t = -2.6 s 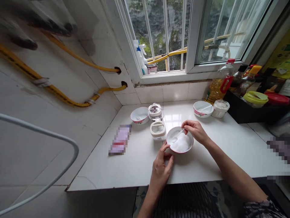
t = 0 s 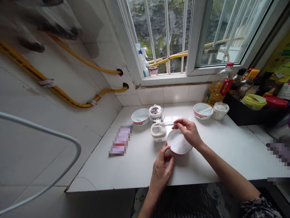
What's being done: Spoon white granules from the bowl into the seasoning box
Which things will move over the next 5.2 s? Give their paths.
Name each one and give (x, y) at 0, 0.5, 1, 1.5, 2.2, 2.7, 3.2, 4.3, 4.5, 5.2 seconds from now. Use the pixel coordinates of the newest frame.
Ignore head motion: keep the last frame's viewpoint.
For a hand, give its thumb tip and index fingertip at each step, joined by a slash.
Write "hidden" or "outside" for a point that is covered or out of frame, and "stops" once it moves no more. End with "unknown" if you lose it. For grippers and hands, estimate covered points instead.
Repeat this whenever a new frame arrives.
small white plastic spoon: (167, 125) (171, 127) (176, 139) (179, 136) (164, 131) (177, 138) (178, 136) (176, 129) (178, 139) (178, 137)
right hand: (176, 123)/(174, 123) (179, 126)/(175, 127) (181, 133)/(178, 137) (186, 129)/(182, 131) (171, 130)/(166, 133) (182, 133)/(178, 136) (185, 130)/(182, 132) (183, 125)/(179, 127) (182, 133)/(179, 137) (184, 130)/(182, 132)

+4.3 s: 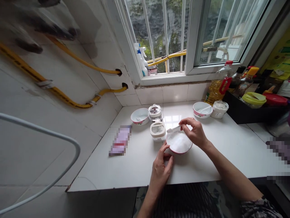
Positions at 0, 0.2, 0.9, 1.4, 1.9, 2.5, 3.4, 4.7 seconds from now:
small white plastic spoon: (174, 128) (177, 138) (177, 136) (165, 124) (172, 127) (177, 138) (165, 125) (177, 136)
right hand: (181, 124)/(178, 126) (181, 132)/(178, 136) (183, 129)/(181, 131) (174, 123)/(173, 123) (180, 124)/(177, 126) (183, 132)/(180, 134) (172, 126)/(169, 127) (183, 129)/(180, 131)

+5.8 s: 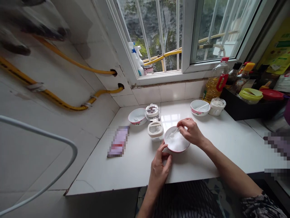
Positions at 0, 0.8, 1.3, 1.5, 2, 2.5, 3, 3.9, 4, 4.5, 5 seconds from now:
small white plastic spoon: (175, 132) (175, 132) (161, 129) (173, 131) (174, 139) (175, 135) (163, 123) (173, 138) (173, 139) (175, 135) (175, 134)
right hand: (180, 127)/(177, 130) (181, 125)/(179, 126) (169, 127)/(165, 131) (179, 124)/(176, 126) (179, 132)/(176, 135) (181, 128)/(179, 130) (171, 123)/(169, 124) (178, 132)/(175, 136) (179, 132)/(175, 135) (180, 129)/(178, 132) (182, 128)/(178, 131)

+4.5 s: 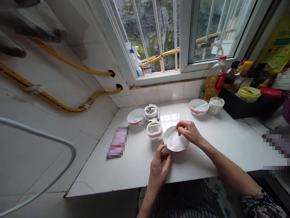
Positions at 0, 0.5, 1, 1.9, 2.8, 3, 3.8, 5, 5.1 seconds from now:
small white plastic spoon: (174, 134) (174, 134) (169, 125) (170, 139) (170, 135) (175, 133) (173, 132) (172, 137) (171, 138)
right hand: (179, 129)/(177, 132) (180, 128)/(177, 131) (176, 120)/(174, 121) (174, 132)/(169, 136) (174, 129)/(171, 133) (179, 127)/(175, 130) (179, 126)/(177, 128) (177, 131)/(174, 135) (176, 132)/(173, 136)

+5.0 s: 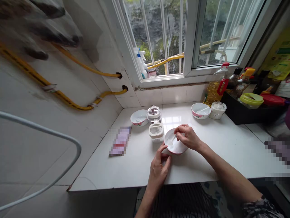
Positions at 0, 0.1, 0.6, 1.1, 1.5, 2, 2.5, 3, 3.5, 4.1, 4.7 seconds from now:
small white plastic spoon: (173, 139) (172, 140) (174, 136) (172, 136) (172, 137) (174, 136) (173, 136) (173, 136) (173, 130) (175, 131) (177, 141)
right hand: (178, 133)/(174, 137) (177, 134)/(174, 138) (181, 130)/(178, 131) (178, 131)/(175, 134) (177, 132)/(174, 135) (179, 131)/(176, 133) (179, 130)/(177, 133) (179, 131)/(177, 135) (180, 124)/(178, 126) (181, 124)/(178, 128) (180, 132)/(178, 137)

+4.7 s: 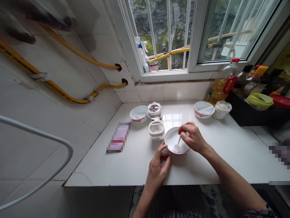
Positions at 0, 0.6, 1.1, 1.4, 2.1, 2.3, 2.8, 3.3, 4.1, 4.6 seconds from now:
small white plastic spoon: (179, 142) (179, 137) (177, 139) (177, 131) (168, 125) (177, 136) (176, 141) (175, 134) (175, 131) (176, 143)
right hand: (182, 132)/(180, 137) (186, 128)/(183, 132) (183, 131)/(180, 135) (183, 124)/(181, 125) (178, 124)/(173, 125) (184, 128)/(180, 132) (181, 133)/(179, 137) (183, 127)/(180, 129) (183, 125)/(179, 128) (180, 135)/(178, 140)

